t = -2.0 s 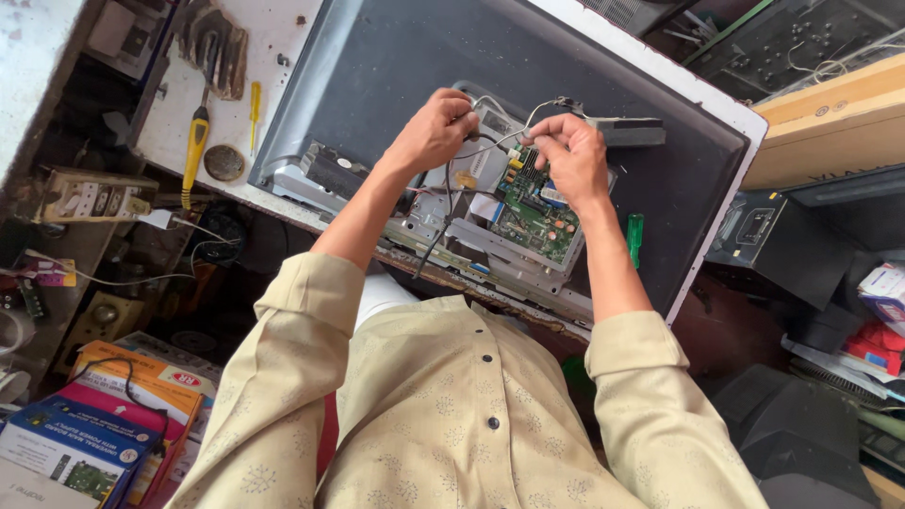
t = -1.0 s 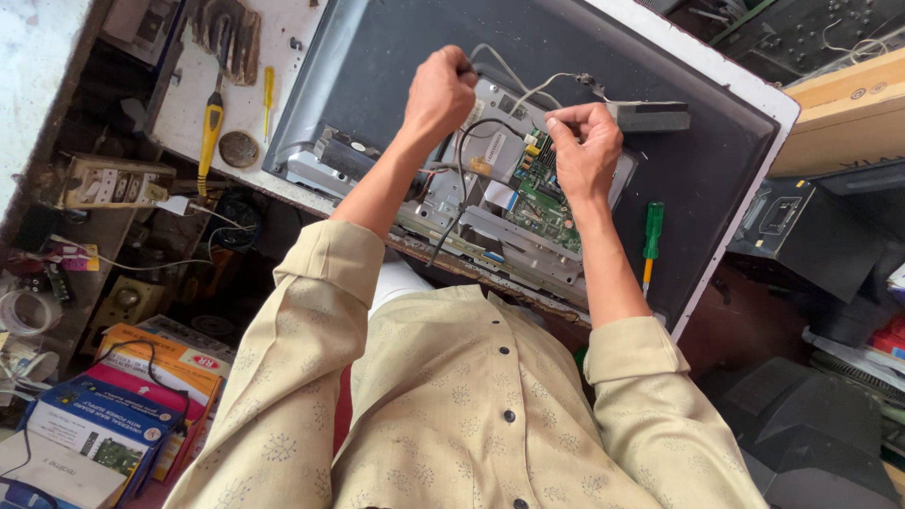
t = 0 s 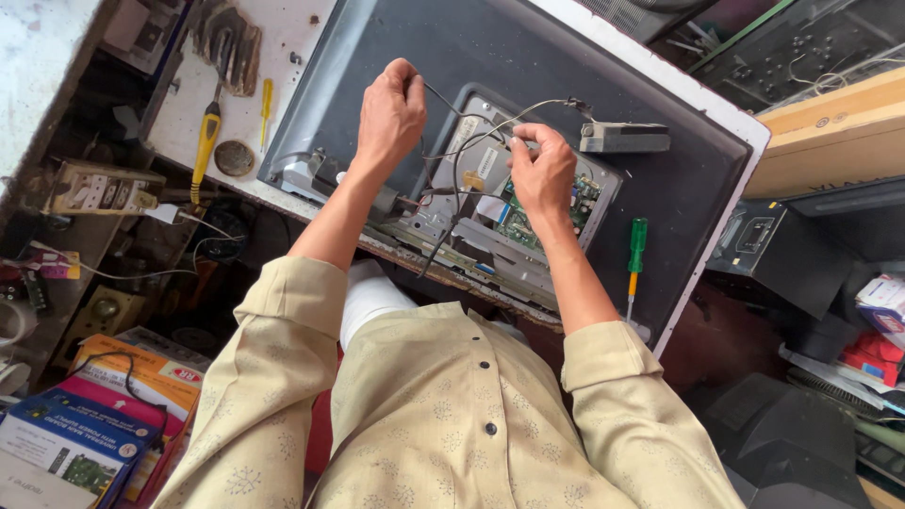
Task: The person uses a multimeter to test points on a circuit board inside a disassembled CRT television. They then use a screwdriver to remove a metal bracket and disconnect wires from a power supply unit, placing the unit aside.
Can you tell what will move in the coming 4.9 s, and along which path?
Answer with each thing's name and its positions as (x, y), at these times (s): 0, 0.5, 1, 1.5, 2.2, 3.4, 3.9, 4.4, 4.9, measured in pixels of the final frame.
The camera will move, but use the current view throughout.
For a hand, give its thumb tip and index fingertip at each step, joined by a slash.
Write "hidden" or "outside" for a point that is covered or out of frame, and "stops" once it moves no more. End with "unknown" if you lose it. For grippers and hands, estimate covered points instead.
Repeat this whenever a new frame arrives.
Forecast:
black rectangular speaker unit: (625, 137) (627, 146) (621, 166) (621, 165) (548, 169) (480, 159) (468, 129) (473, 92) (571, 66)
black speaker unit with round white sticker: (334, 177) (334, 177) (334, 177) (334, 177) (334, 177) (334, 177) (334, 177) (334, 177) (345, 203)
thin grey speaker cable with connector: (450, 105) (444, 101) (437, 106) (459, 132) (422, 78) (397, 113) (375, 128) (400, 124) (436, 118)
left hand: (419, 75)/(417, 83) (402, 74)/(405, 86) (392, 79)/(398, 89) (443, 111)/(436, 111) (389, 83)/(380, 75) (473, 136)/(446, 132) (471, 90)/(446, 93) (452, 36)/(449, 38) (372, 246)/(371, 186)
right hand: (515, 138)/(516, 126) (507, 150)/(505, 141) (529, 160)/(526, 145) (633, 182)/(619, 150) (543, 199)/(542, 163) (473, 182)/(499, 158) (512, 154)/(521, 149) (482, 129)/(523, 49) (596, 35)/(599, 24)

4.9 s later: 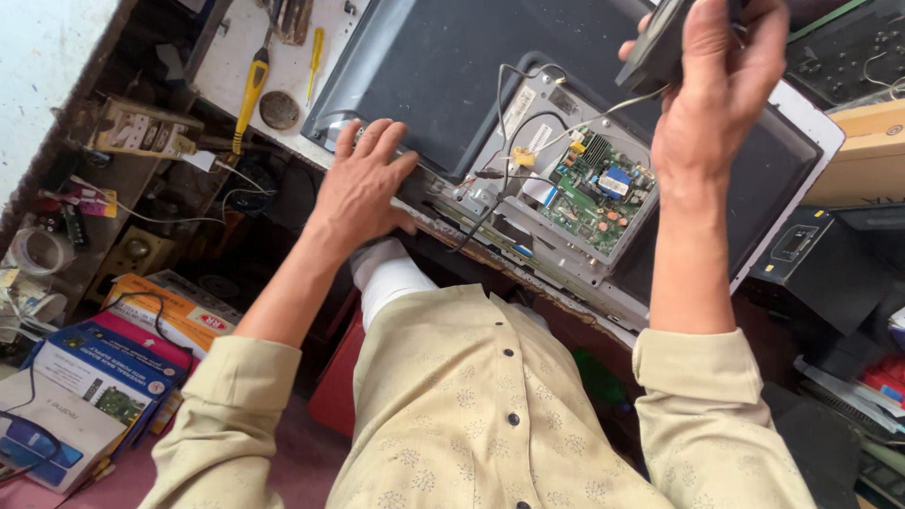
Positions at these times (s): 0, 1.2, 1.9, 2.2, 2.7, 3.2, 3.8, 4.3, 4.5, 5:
black rectangular speaker unit: (665, 42) (528, 16) (477, 33) (477, 33) (477, 33) (477, 33) (477, 33) outside outside outside
black speaker unit with round white sticker: (393, 170) (438, 227) (457, 224) (482, 233) (459, 189) (427, 168) (399, 94) outside outside outside
thin grey speaker cable with connector: (502, 88) (464, 87) (460, 97) (460, 97) (460, 97) (460, 97) (460, 97) outside (328, 22) (195, 71)
left hand: (411, 216)/(418, 154) (448, 248)/(441, 209) (474, 248)/(455, 207) (432, 193)/(435, 168) (417, 166)/(414, 157) (429, 144)/(404, 140) (392, 64)/(366, 36) outside outside outside
right hand: (706, 8)/outside (512, 6)/outside (478, 254)/(452, 193) (523, 224)/(490, 188) (482, 214)/(493, 176) (435, 192)/(456, 160) (484, 92)/(525, 33) outside outside outside

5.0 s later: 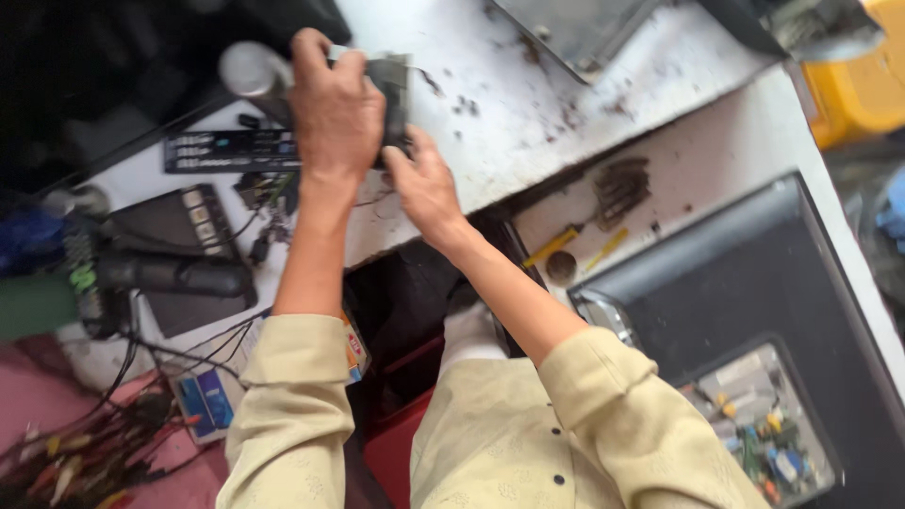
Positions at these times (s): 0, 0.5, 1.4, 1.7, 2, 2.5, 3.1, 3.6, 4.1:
black rectangular speaker unit: (392, 106) (369, 104) (369, 104) (369, 104) (369, 104) (369, 104) (369, 104) (369, 104) hidden
black speaker unit with round white sticker: (346, 92) hidden hidden hidden hidden hidden (337, 120) (337, 120) hidden
green-handled screwdriver: outside outside outside outside outside outside (619, 298) (541, 169) (537, 110)
thin grey speaker cable with connector: (556, 255) (449, 218) stops
right hand: (379, 140)/(386, 113) (420, 255)/(440, 194) (593, 399)/(603, 386) (619, 420)/(606, 406) outside/(704, 459) outside (620, 291)/(616, 282) (531, 179)/(543, 166) (628, 375)/(623, 365)

